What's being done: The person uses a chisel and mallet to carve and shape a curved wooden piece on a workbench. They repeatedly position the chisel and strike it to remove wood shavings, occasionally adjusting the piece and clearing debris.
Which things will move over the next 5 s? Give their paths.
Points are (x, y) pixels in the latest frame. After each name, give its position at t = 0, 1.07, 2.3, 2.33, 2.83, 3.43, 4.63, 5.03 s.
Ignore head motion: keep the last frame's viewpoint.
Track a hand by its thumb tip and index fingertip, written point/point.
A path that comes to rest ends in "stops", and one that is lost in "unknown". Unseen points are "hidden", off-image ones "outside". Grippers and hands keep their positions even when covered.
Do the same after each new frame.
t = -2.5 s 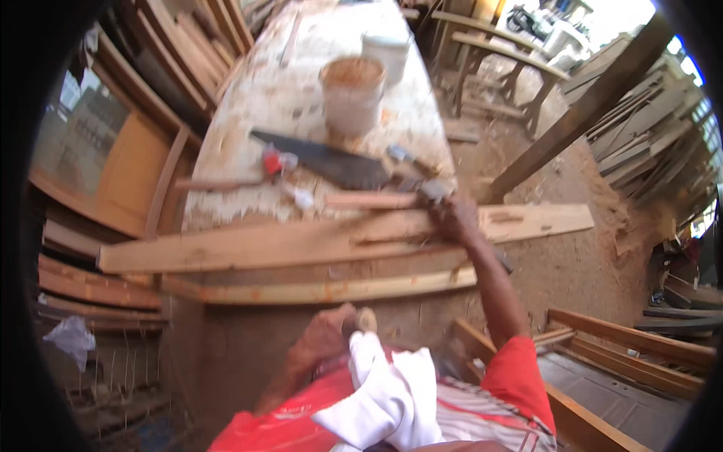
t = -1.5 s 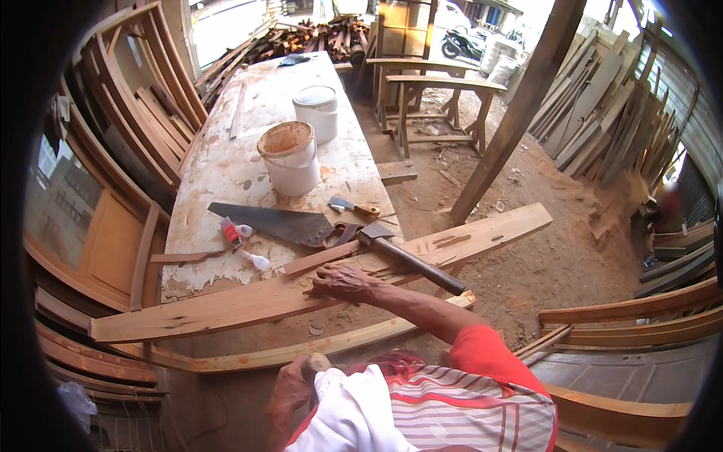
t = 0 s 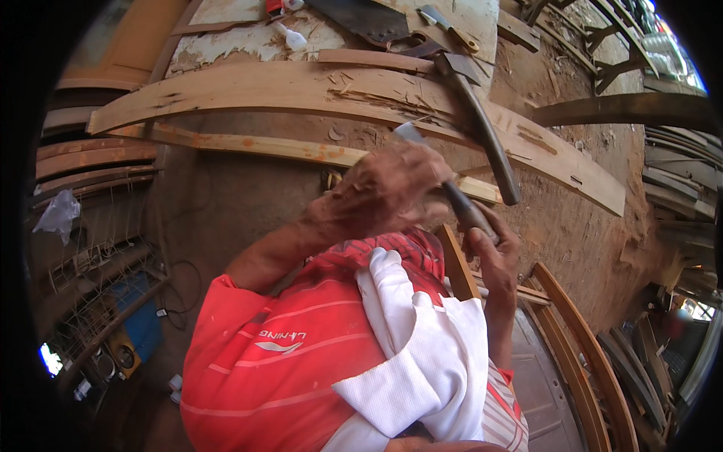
wood chisel with worn handle: (443, 181) (466, 163) (472, 153) (471, 153) (464, 150) (450, 148) (404, 117) (396, 115)
left hand: (437, 199)/(445, 168) (368, 119)/(363, 102) (395, 111)/(394, 96) (395, 111)/(395, 96) (400, 132)/(402, 122) (397, 125)/(384, 115) (227, 133)/(206, 129) (257, 129)/(244, 117)
right hand: (470, 231)/(472, 204) (463, 216)/(470, 200) (470, 196)/(476, 183) (469, 197)/(476, 183) (464, 193)/(469, 182) (458, 196)/(469, 171) (442, 147)/(426, 109) (426, 150)/(425, 115)

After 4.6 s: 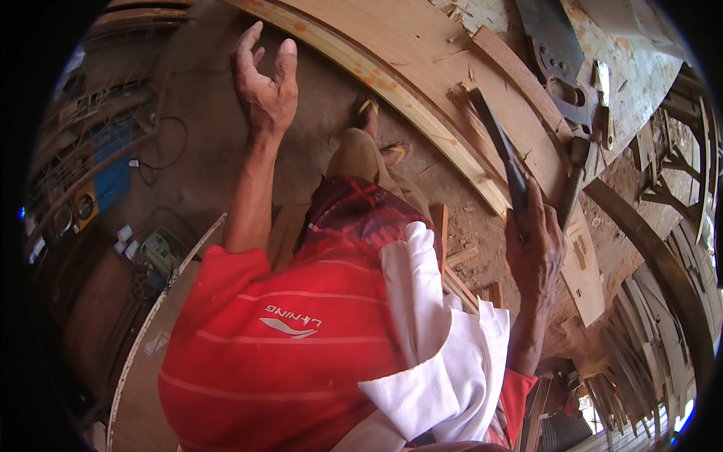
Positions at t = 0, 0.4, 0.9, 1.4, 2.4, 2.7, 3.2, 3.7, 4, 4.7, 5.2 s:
wood chisel with worn handle: (508, 162) (503, 155) (525, 191) (516, 199) (470, 245) (521, 109) (526, 50) (541, 64) (544, 76) (554, 107) (554, 102)
hatchet with wooden handle: (574, 181) (574, 181) (574, 181) (574, 181) (574, 181) (567, 216) (564, 225) (528, 283) (511, 275) (607, 404) (648, 404)
left hand: (293, 42)/(265, 23) (338, 62)/(329, 38) (444, 124)/(475, 91) (441, 119)/(465, 96) (469, 258)/(507, 268) (526, 165)/(548, 136) (568, 58)/(557, 55) (574, 89)/(584, 88) (579, 105)/(606, 101) (556, 147)/(592, 129) (553, 156)/(585, 146)
right hand: (518, 216)/(536, 180) (505, 214)/(530, 182) (513, 250)/(519, 221) (503, 254)/(512, 225) (492, 309)/(493, 266) (549, 226)/(562, 234) (542, 225)/(543, 230) (534, 281)/(530, 249) (515, 271)/(511, 243) (613, 348)/(614, 338) (651, 328)/(672, 341)

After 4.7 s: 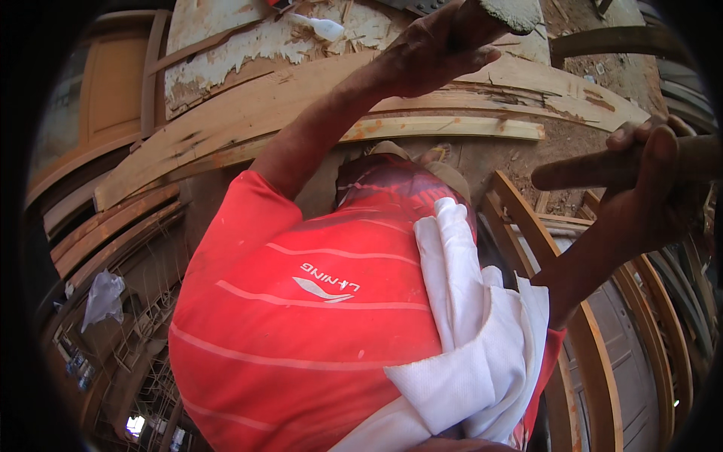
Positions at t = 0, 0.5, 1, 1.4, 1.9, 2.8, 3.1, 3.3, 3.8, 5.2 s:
wood chisel with worn handle: (461, 36) (455, 34) (440, 26) (434, 31) (441, 32) (426, 36) (431, 35) (419, 26) (418, 23) (416, 36)
hatchet with wooden handle: (667, 160) (702, 128) (595, 109) (600, 129) (599, 141) (586, 133) (661, 139) (571, 60) (655, 123) (580, 157)
left hand: (489, 56)/(494, 20) (493, 65)/(501, 35) (465, 5)/(461, 9) (469, 12)/(453, 25) (481, 17)/(465, 28) (465, 29)/(462, 24) (471, 27)/(474, 15) (454, 27)/(452, 25) outside (469, 14)/outside
right hand: (646, 129)/(644, 124) (651, 83)/(675, 72) (567, 95)/(587, 98) (572, 117)/(589, 122) (570, 129)/(586, 134) (558, 120)/(577, 125) (633, 88)/(655, 69) (568, 70)/(589, 62) (616, 105)/(632, 95) (556, 133)/(564, 143)

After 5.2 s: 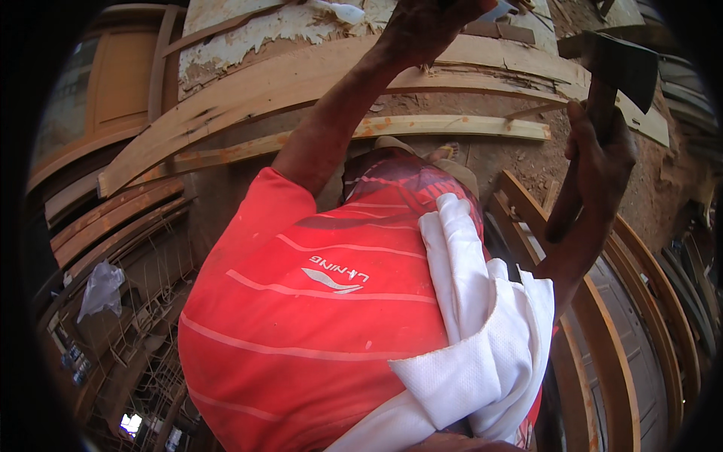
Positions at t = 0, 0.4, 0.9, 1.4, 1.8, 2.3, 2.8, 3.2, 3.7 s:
wood chisel with worn handle: (438, 17) (438, 18) (441, 18) (439, 17) (438, 16) (457, 8) (441, 33) outside (438, 1)
hatchet with wooden handle: (595, 127) (584, 124) (572, 112) (669, 90) (585, 28) (589, 71) (554, 146) (553, 161) (554, 171)
left hand: outside (486, 1)/outside (481, 9)/outside (483, 8)/outside (473, 15)/outside (487, 5)/outside (472, 35)/(457, 23) outside outside
right hand: (572, 106)/(579, 118) (559, 104)/(568, 115) (540, 103)/(556, 113) unknown

